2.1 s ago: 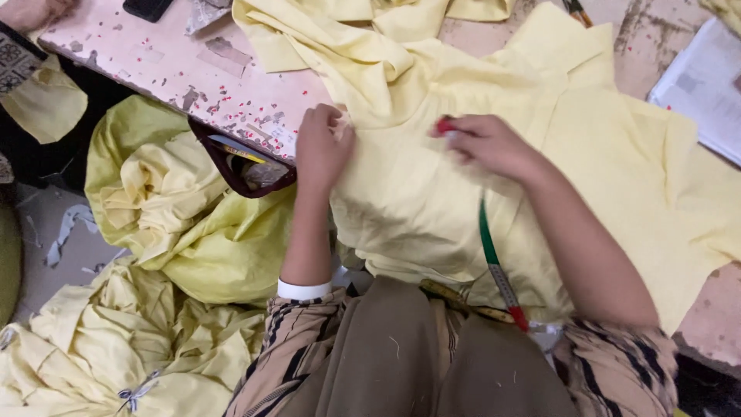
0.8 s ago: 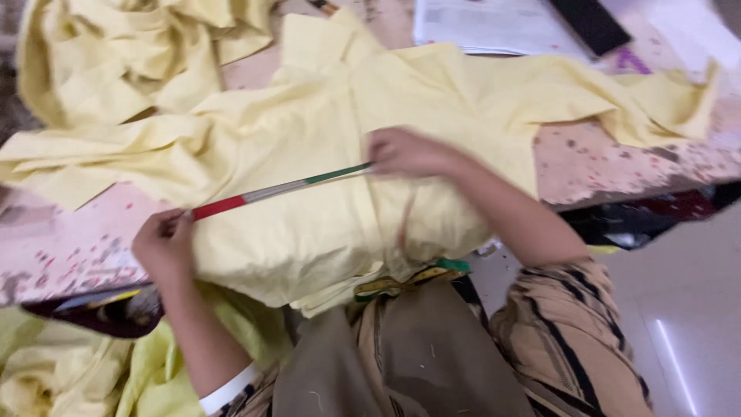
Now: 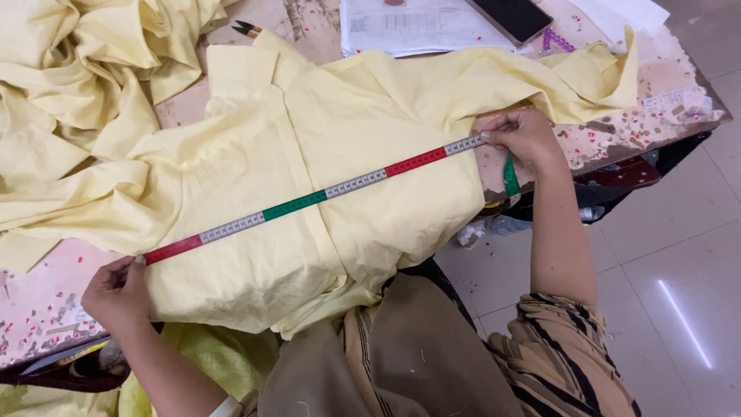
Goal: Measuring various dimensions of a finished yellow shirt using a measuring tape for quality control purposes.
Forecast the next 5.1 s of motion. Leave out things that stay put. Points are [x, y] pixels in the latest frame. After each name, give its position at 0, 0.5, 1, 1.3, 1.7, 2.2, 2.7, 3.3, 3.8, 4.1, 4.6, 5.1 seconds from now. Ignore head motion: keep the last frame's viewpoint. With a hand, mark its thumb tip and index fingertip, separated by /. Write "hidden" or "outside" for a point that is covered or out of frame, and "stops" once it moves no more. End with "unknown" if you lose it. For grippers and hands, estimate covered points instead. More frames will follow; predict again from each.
yellow long-sleeved shirt: [313, 191] [313, 191] [313, 191] [306, 187] [319, 199] [317, 197] [319, 190] [260, 115] [319, 204] [311, 203] [306, 209] [304, 210]
red, green and white measuring tape: [324, 195] [320, 195] [335, 211] [444, 194] [450, 174] [448, 174] [457, 165] [427, 89] [475, 192] [476, 178] [444, 217] [449, 175]
left hand: [135, 260]/[132, 258] [132, 263]/[128, 261] [262, 185]/[251, 164] [217, 199]/[203, 173] [184, 155]/[176, 150] [183, 146]/[175, 145] [157, 142]/[160, 134] outside [182, 197]/[160, 200] [145, 191]/[115, 198] [275, 234]/[278, 223] [179, 194]/[172, 203]
right hand: [484, 139]/[484, 134] [490, 136]/[492, 129] [312, 171]/[295, 163] [384, 107]/[383, 93] [402, 64]/[396, 42] [401, 57]/[397, 33] [396, 78]/[402, 62] outside [407, 110]/[407, 95] [426, 99]/[433, 93] [377, 212]/[366, 197] [399, 104]/[409, 106]

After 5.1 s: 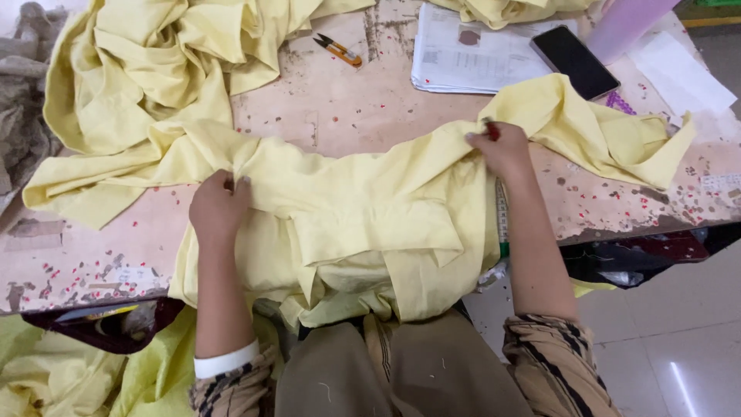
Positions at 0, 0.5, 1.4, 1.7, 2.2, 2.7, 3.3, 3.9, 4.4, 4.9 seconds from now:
red, green and white measuring tape: [502, 214] [513, 218] [524, 230] [506, 251] [514, 251] [374, 232] [361, 229] [389, 165] [389, 167] [392, 171]
left hand: [248, 183]/[238, 190] [239, 199]/[226, 190] [236, 202]/[230, 197] [233, 200]/[227, 196] [237, 202]/[233, 193] [245, 201]/[239, 190] [250, 196]/[245, 189] [252, 204]/[242, 194] stops
right hand: [467, 139]/[474, 141] [482, 144]/[514, 130] [512, 133]/[519, 146] [476, 133]/[500, 149] [476, 144]/[484, 133] [263, 194]/[263, 184] [268, 197]/[269, 186] [459, 152]/[453, 122] [490, 147]/[494, 125] [494, 148]/[498, 124]

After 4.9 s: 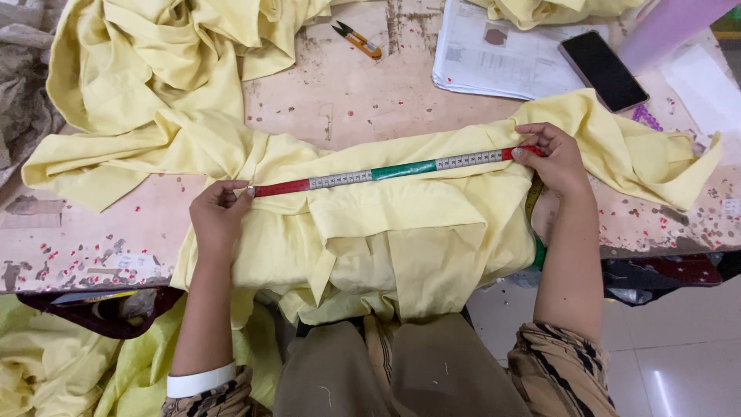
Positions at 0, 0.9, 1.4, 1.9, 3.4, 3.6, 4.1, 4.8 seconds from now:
yellow long-sleeved shirt: [370, 220] [370, 220] [370, 220] [370, 220] [370, 220] [370, 220] [370, 220] [359, 233]
red, green and white measuring tape: [404, 170] [390, 162] [408, 167] [405, 166] [407, 174] [407, 174] [395, 185] [493, 209]
left hand: [254, 194]/[246, 187] [251, 191]/[248, 185] [249, 190]/[245, 185] [244, 193]/[237, 185] [253, 187]/[236, 183] [251, 187]/[235, 184] [237, 182]/[236, 177] [269, 212]/[239, 226]
right hand: [512, 154]/[518, 129] [496, 107]/[490, 75] [529, 148]/[522, 145] [521, 159]/[523, 154] [519, 166]/[524, 156] [520, 166]/[522, 156] [520, 185]/[516, 177] [460, 137]/[469, 130]

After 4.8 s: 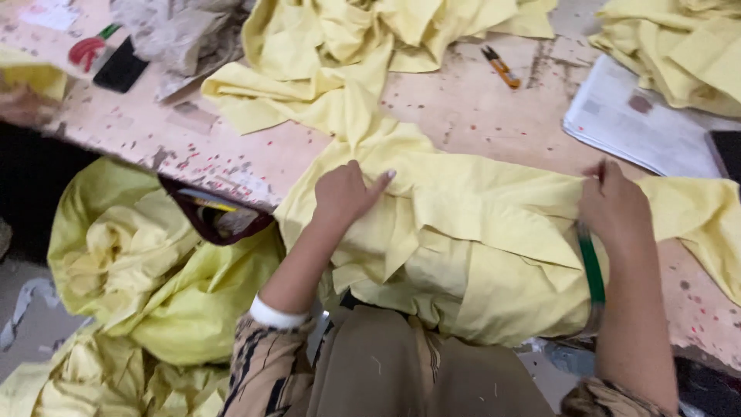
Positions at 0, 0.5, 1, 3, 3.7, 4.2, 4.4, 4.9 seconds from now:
yellow long-sleeved shirt: [452, 232] [437, 246] [423, 239] [425, 218] [440, 219] [416, 223] stops
red, green and white measuring tape: [591, 261] [524, 261] [665, 315] hidden hidden [475, 243] [476, 232] [493, 247]
left hand: [392, 179]/[356, 183] [457, 232]/[456, 193] [388, 252]/[397, 223] [412, 140]/[413, 135] [414, 142]/[415, 137] [404, 145]/[410, 136] [408, 144]/[414, 138] [409, 149]/[415, 139]
right hand: [585, 180]/[593, 178] [462, 158]/[456, 138] [680, 243]/[693, 230] outside outside [431, 162]/[427, 156] [431, 156]/[430, 147] [454, 131]/[465, 132]

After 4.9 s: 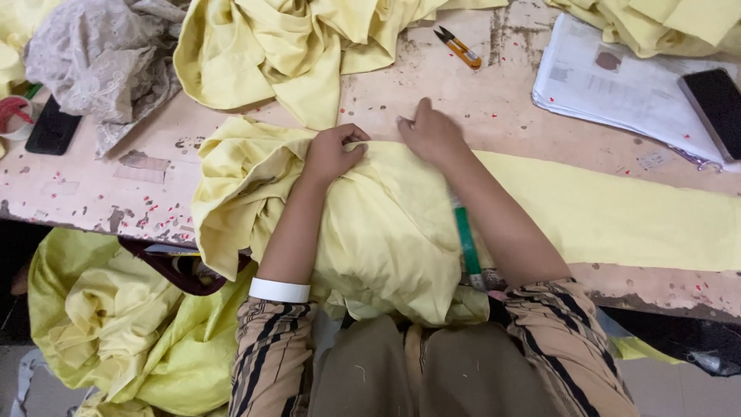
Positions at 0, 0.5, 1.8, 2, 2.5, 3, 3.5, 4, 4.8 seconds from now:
yellow long-sleeved shirt: [388, 220] [390, 222] [419, 215] stops
red, green and white measuring tape: [465, 232] [449, 228] [554, 179] [548, 178] [513, 174] [565, 236] stops
left hand: [362, 150]/[366, 138] [364, 153]/[367, 142] [368, 150]/[365, 145] [366, 148]/[363, 144] [406, 158]/[417, 147] [422, 176]/[423, 159] stops
right hand: [403, 123]/[415, 121] [382, 155]/[377, 149] outside outside [534, 228]/[555, 176] [578, 125]/[585, 96] [581, 126]/[588, 99] stops

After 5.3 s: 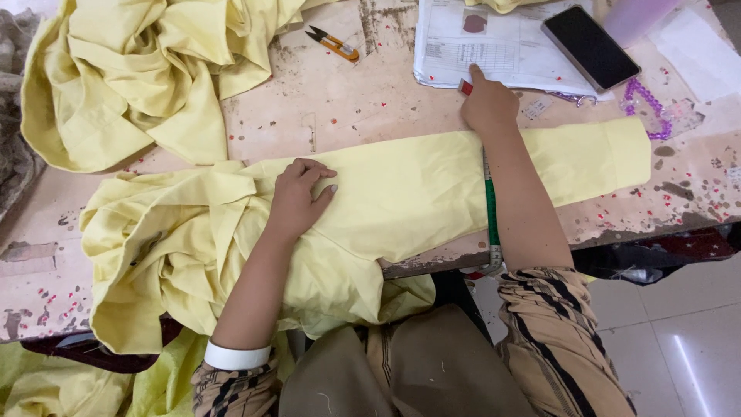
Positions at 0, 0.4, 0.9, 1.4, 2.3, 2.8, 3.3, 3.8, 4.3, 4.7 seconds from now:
yellow long-sleeved shirt: [336, 232] [336, 232] [336, 232] [323, 228] [307, 235] [311, 241] [312, 222] [315, 224] [304, 228] [305, 233]
red, green and white measuring tape: [491, 208] [491, 210] [490, 209] [515, 210] hidden hidden hidden [384, 185] [368, 214] [362, 220]
left hand: [330, 188]/[333, 173] [331, 188]/[333, 174] [310, 179]/[322, 165] [242, 177]/[242, 172] [227, 186]/[230, 166] [262, 174]/[253, 162] [253, 165]/[263, 158] [260, 166]/[264, 157] stops
right hand: [475, 104]/[474, 65] [476, 103]/[474, 65] [477, 104]/[475, 65] [503, 91]/[492, 54] unknown

